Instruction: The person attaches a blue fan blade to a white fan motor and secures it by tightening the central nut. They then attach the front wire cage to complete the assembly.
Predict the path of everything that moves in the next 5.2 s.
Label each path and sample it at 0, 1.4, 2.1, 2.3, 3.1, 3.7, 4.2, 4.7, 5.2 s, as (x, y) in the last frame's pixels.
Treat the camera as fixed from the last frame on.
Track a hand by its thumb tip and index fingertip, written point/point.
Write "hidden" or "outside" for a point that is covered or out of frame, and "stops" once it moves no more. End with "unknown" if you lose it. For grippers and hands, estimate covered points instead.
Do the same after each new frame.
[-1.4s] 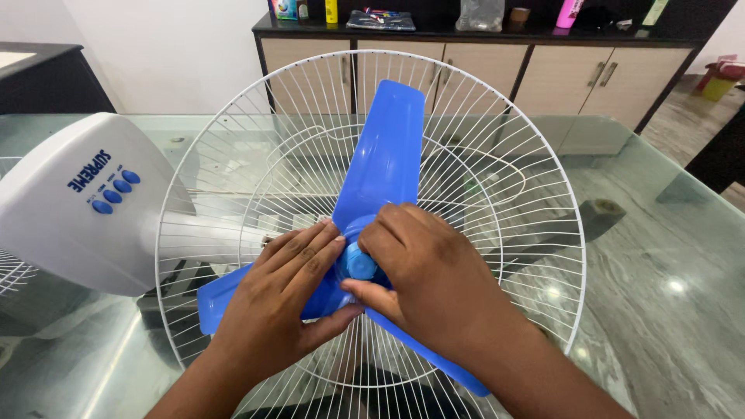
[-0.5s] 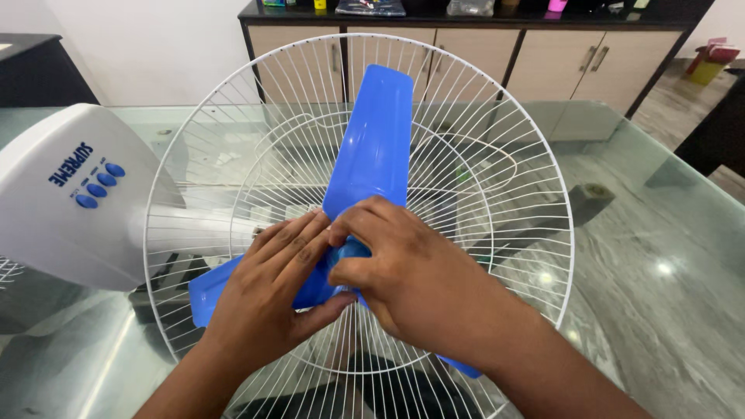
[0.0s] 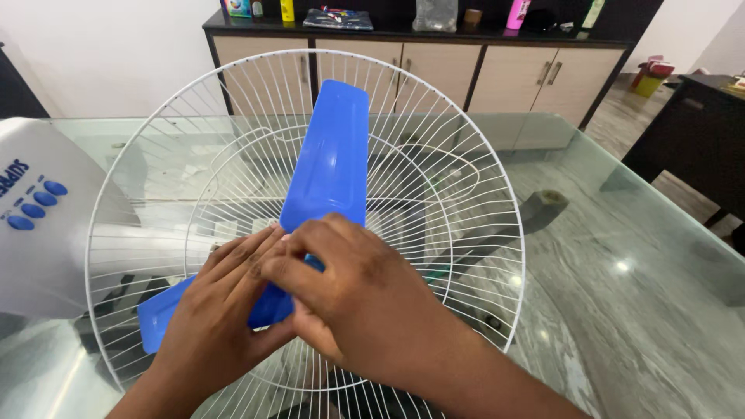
left hand: (305, 318)/(288, 236) (294, 312)/(254, 221) (312, 319)/(270, 226) (311, 317)/(271, 225) (310, 315)/(277, 225) (312, 315)/(275, 225) (311, 314)/(271, 224) (305, 314)/(275, 228) (310, 318)/(278, 234)
right hand: (296, 315)/(282, 273) (295, 308)/(310, 254) (313, 311)/(293, 269) (305, 299)/(318, 249) (296, 302)/(311, 254) (309, 317)/(282, 286) (322, 301)/(301, 248) (303, 303)/(314, 249) (305, 303)/(294, 265)

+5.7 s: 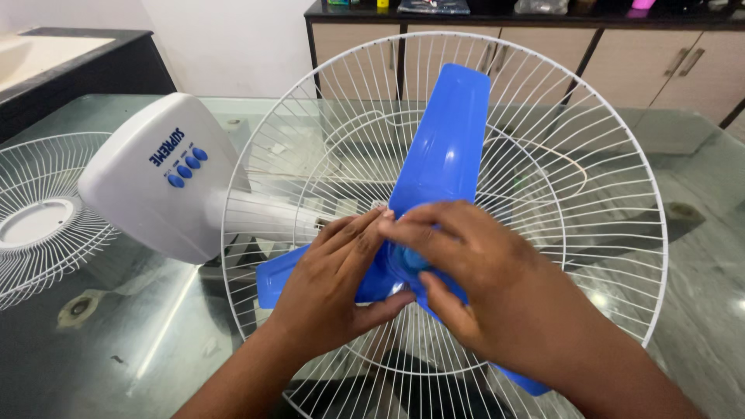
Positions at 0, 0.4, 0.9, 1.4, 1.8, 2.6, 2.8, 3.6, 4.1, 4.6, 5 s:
right hand: (422, 297)/(403, 246) (415, 299)/(422, 237) (416, 288)/(424, 237) (425, 288)/(409, 241) (424, 293)/(407, 242) (400, 287)/(404, 230) (423, 291)/(399, 238) (409, 284)/(397, 254) (403, 281)/(413, 238) (400, 282)/(424, 239) (425, 289)/(400, 247)

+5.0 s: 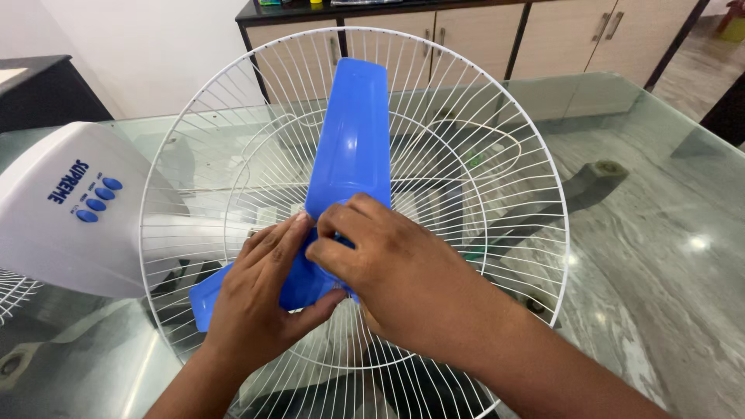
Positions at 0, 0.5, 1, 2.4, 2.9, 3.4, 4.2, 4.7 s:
light blue plastic nut: (341, 248) (335, 250) (329, 252) (334, 250) (326, 256) (336, 258) (332, 251) (332, 253)
right hand: (348, 285)/(316, 249) (346, 308)/(310, 260) (329, 282)/(321, 243) (340, 285)/(318, 245) (338, 287)/(311, 242) (340, 291)/(334, 225) (345, 280)/(321, 227) (325, 283)/(332, 220)

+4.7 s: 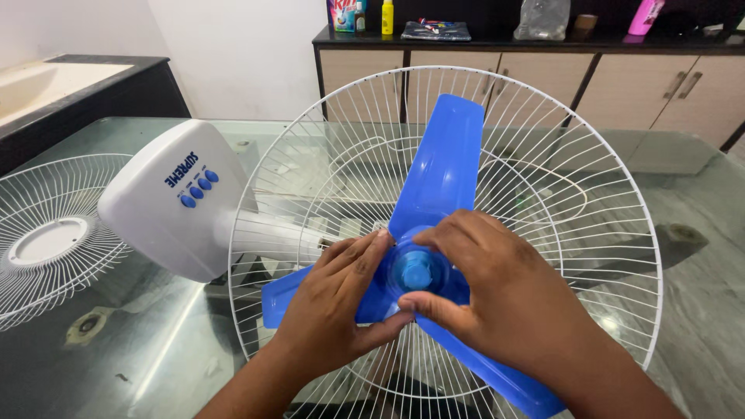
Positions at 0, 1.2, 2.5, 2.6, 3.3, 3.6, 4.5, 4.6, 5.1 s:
right hand: (407, 301)/(418, 242) (433, 294)/(398, 255) (422, 300)/(427, 239) (422, 300)/(437, 256) (420, 304)/(424, 246) (424, 304)/(408, 259) (435, 314)/(428, 261) (417, 305)/(437, 250) (414, 299)/(433, 247)

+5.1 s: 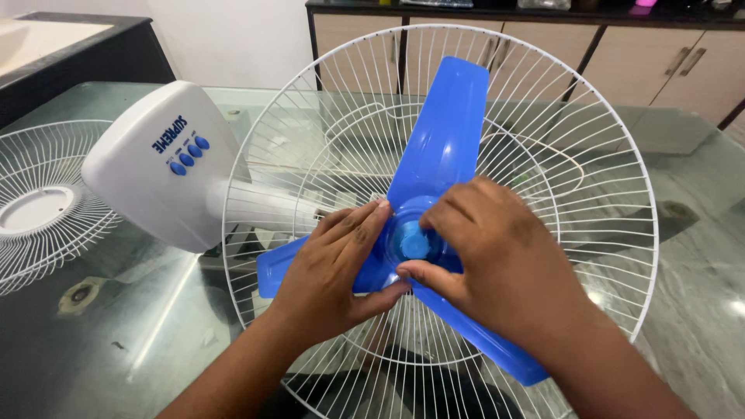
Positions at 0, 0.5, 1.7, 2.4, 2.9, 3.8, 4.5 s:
left hand: (406, 289)/(387, 204) (407, 293)/(386, 207) (403, 284)/(394, 216) (403, 287)/(394, 236) (407, 290)/(389, 235) (405, 288)/(384, 208) (404, 291)/(386, 214)
right hand: (410, 274)/(431, 222) (404, 278)/(430, 233) (413, 270)/(401, 220) (405, 272)/(421, 230) (415, 278)/(432, 239) (413, 275)/(419, 235) (407, 281)/(407, 225)

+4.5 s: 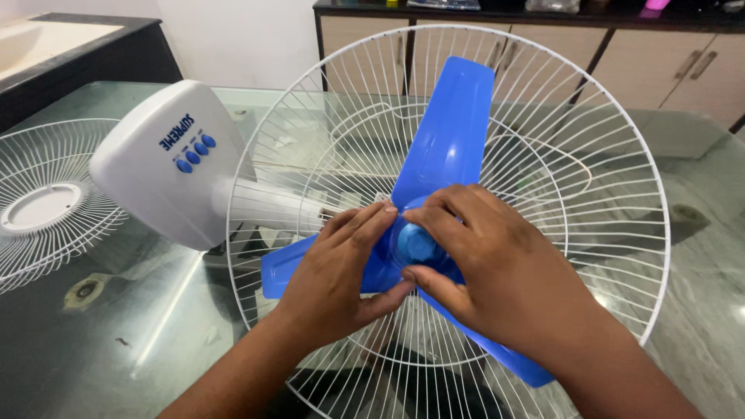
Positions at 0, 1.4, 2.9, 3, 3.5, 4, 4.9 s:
left hand: (410, 288)/(393, 210) (402, 283)/(393, 206) (395, 292)/(387, 203) (389, 293)/(379, 203) (411, 282)/(387, 202) (417, 284)/(395, 201) (413, 281)/(399, 198)
right hand: (414, 278)/(415, 221) (408, 272)/(410, 220) (419, 301)/(406, 283) (413, 296)/(409, 269) (430, 269)/(423, 227) (418, 273)/(444, 223) (423, 286)/(409, 263)

